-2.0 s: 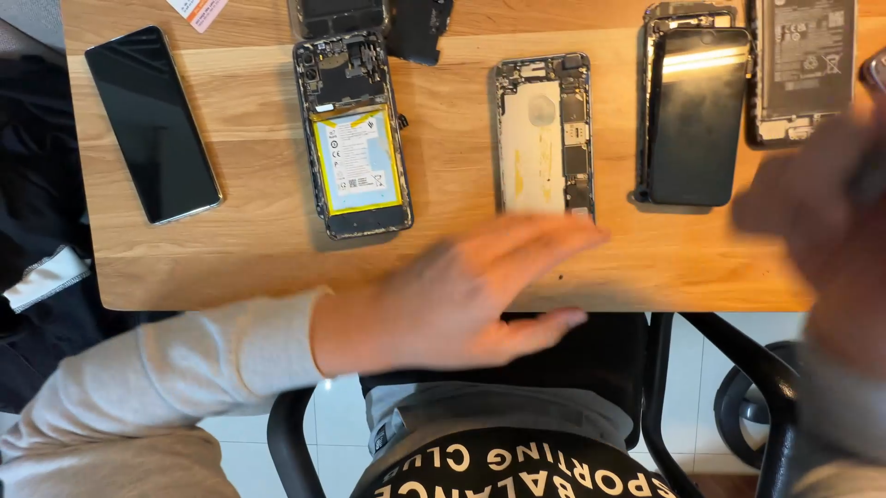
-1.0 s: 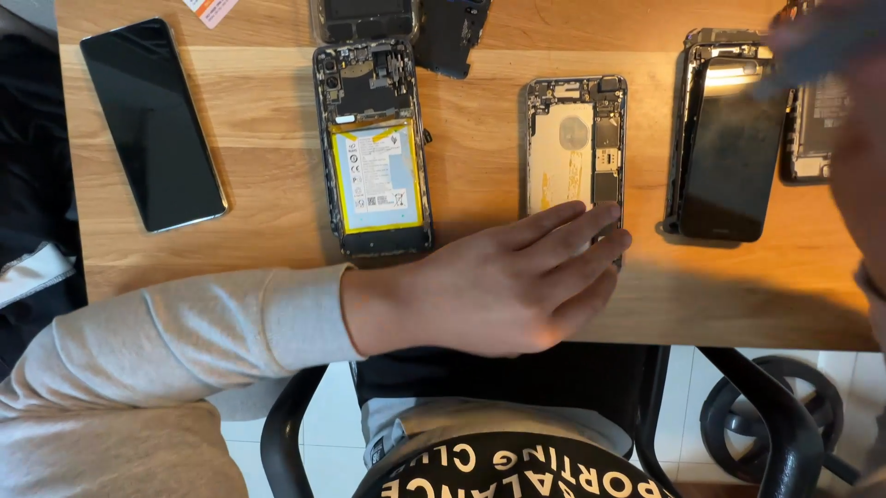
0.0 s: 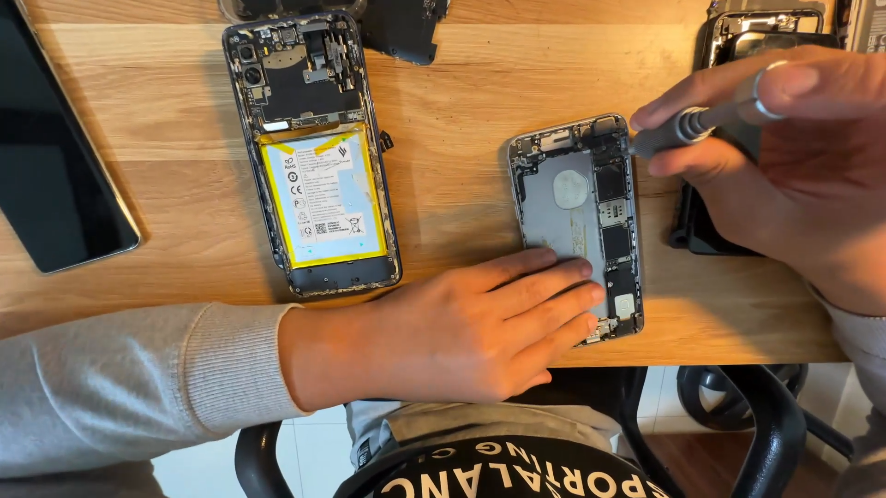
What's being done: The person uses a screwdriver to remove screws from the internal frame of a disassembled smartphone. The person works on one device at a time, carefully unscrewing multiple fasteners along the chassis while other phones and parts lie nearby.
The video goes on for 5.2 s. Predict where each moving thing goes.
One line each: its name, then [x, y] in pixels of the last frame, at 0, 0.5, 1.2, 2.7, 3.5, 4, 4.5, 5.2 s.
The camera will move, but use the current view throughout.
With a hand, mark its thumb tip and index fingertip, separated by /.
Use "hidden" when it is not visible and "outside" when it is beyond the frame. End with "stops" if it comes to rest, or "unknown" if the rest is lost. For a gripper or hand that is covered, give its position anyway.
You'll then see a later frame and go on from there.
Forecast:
opened silver phone chassis without battery: [577, 231] [575, 233] [565, 236] [561, 224] stops
silver precision screwdriver: [699, 123] [703, 131] [677, 215] [599, 122] [596, 116] [600, 110] [601, 99] [599, 124]
left hand: [565, 369]/[590, 317] [571, 354]/[572, 311] [560, 354]/[518, 292] [562, 330]/[555, 262] [551, 311]/[522, 298] [541, 304]/[522, 301] [548, 310]/[521, 302] [550, 312]/[521, 300]
right hand: [664, 157]/[769, 86] [640, 145]/[717, 89] [629, 223]/[653, 218] [597, 133]/[636, 72] [590, 154]/[647, 83] [593, 133]/[663, 74] [589, 127]/[656, 60] [588, 140]/[650, 84]

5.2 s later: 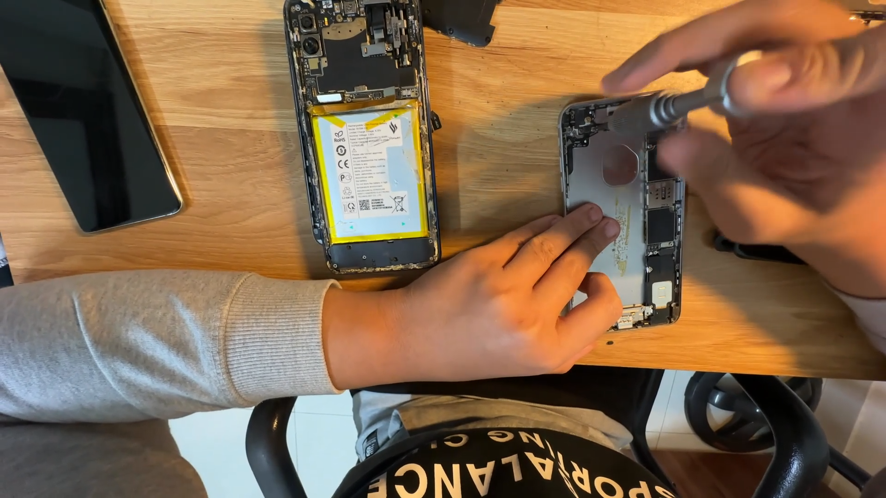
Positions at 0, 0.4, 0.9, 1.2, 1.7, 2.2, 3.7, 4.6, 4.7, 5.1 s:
silver precision screwdriver: [671, 108] [665, 103] [671, 91] [690, 81] [734, 81] [693, 68] [646, 102] [652, 99] [651, 100] [648, 109]
left hand: [602, 301]/[570, 288] [612, 343]/[574, 276] [555, 224]/[561, 178] [552, 211]/[566, 169] [588, 176]/[575, 182] [611, 208]/[603, 190] [598, 321]/[572, 315] [591, 315]/[561, 315] [591, 314]/[558, 316] [590, 308]/[550, 320]
right hand: [649, 129]/[745, 62] [648, 129]/[756, 64] [630, 131]/[763, 20] [667, 96]/[795, 30] [682, 113]/[667, 97] [643, 90]/[773, 33] [611, 139]/[709, 64] [640, 102]/[724, 65] [641, 102]/[725, 67] [680, 113]/[664, 98]

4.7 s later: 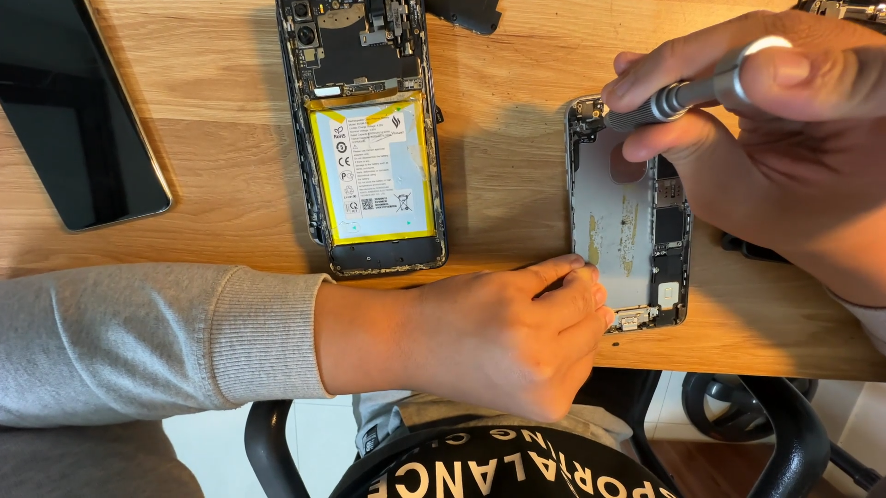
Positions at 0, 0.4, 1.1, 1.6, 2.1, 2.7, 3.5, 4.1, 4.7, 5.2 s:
silver precision screwdriver: [673, 98] [667, 107] [617, 79] [615, 106] [634, 88] [657, 66] [663, 78] [682, 63] [729, 63] [811, 122]
left hand: [602, 322]/[567, 322] [602, 316]/[558, 326] [594, 320]/[572, 317] [591, 321]/[572, 318] [596, 316]/[568, 317] [591, 323]/[569, 318] [596, 334]/[595, 320] [597, 333]/[598, 318] [627, 333]/[597, 309] [641, 269]/[644, 254]
right hand: [658, 99]/[764, 66] [700, 111]/[686, 97] [609, 108]/[628, 39] [590, 123]/[642, 64] [592, 122]/[598, 104] [641, 70]/[653, 49] [660, 89]/[735, 24] [661, 80]/outside [755, 62]/[700, 51] [808, 156]/[755, 124]

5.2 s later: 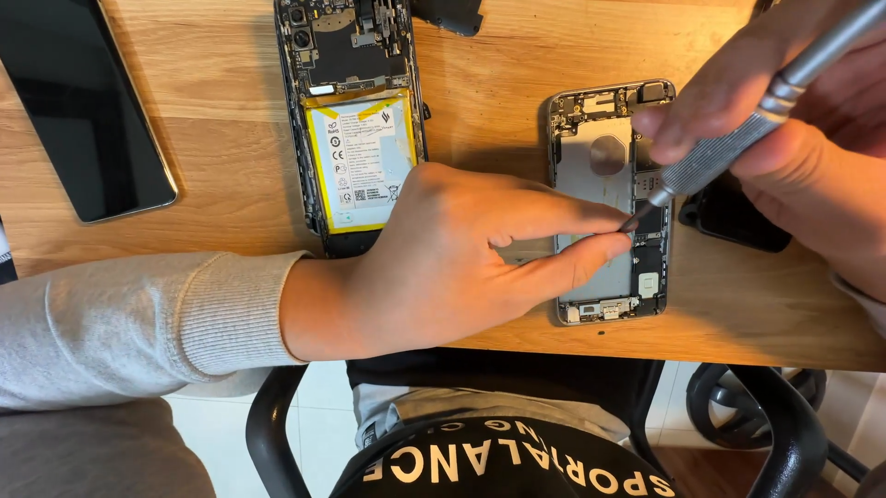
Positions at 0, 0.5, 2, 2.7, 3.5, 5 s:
silver precision screwdriver: [768, 111] [704, 51] [635, 101] [621, 76] [630, 79] [623, 71]
left hand: [615, 249]/[618, 234] [591, 241]/[595, 230] [569, 333]/[582, 306] [571, 328]/[584, 304] [573, 327]/[584, 303] [580, 471]/[698, 473]
right hand: [765, 141]/[722, 115] [724, 47]/[679, 33] [675, 82]/[612, 91] [620, 112]/[645, 71] [642, 91]/[680, 16] [624, 102]/[672, 9]

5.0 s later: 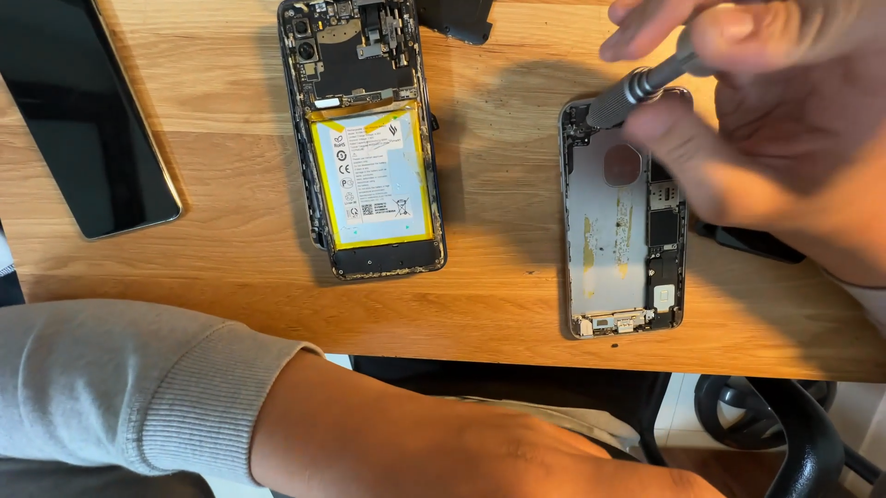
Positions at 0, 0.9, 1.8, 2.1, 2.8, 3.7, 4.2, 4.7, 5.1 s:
silver precision screwdriver: [642, 86] [641, 99] [723, 67] [748, 92] [684, 44] [709, 54] [681, 69] [670, 90] [665, 83]
left hand: outside [604, 360]/[567, 350] [623, 296]/[582, 290] [636, 258]/[563, 233] [623, 273]/[612, 250] [589, 348]/[596, 324] [583, 343]/[599, 319] stops
right hand: [641, 116]/[697, 25] [629, 129]/[715, 44] [716, 94]/[669, 79] [746, 123]/[692, 96] [646, 46]/[661, 54] [682, 66]/outside [669, 80]/[770, 2] [683, 110]/[740, 56] [678, 86]/[741, 42]

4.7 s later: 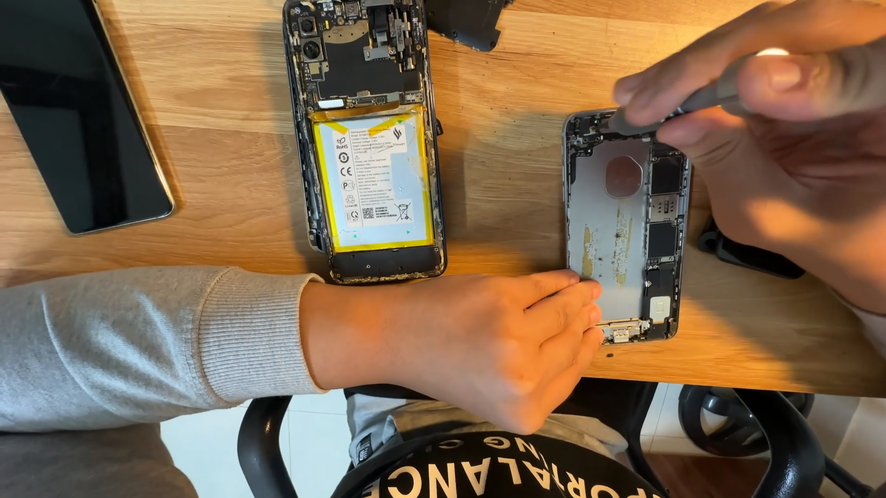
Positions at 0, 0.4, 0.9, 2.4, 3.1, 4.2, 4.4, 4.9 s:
silver precision screwdriver: [678, 102] [672, 95] [677, 97] [691, 75] [662, 130] [716, 70] [785, 47] [799, 204]
left hand: [584, 351]/[592, 328] [586, 348]/[593, 327] [590, 352]/[594, 329] [593, 351]/[594, 330] [591, 351]/[595, 332] [581, 349]/[593, 331] [605, 364]/[605, 316] [643, 297]/[629, 284]
right hand: [688, 122]/[754, 72] [683, 99]/[752, 58] [691, 100]/[758, 48] [671, 109]/[778, 22] [673, 141]/[656, 113] [674, 88]/[694, 82] [740, 77]/[719, 65] [746, 237]/outside

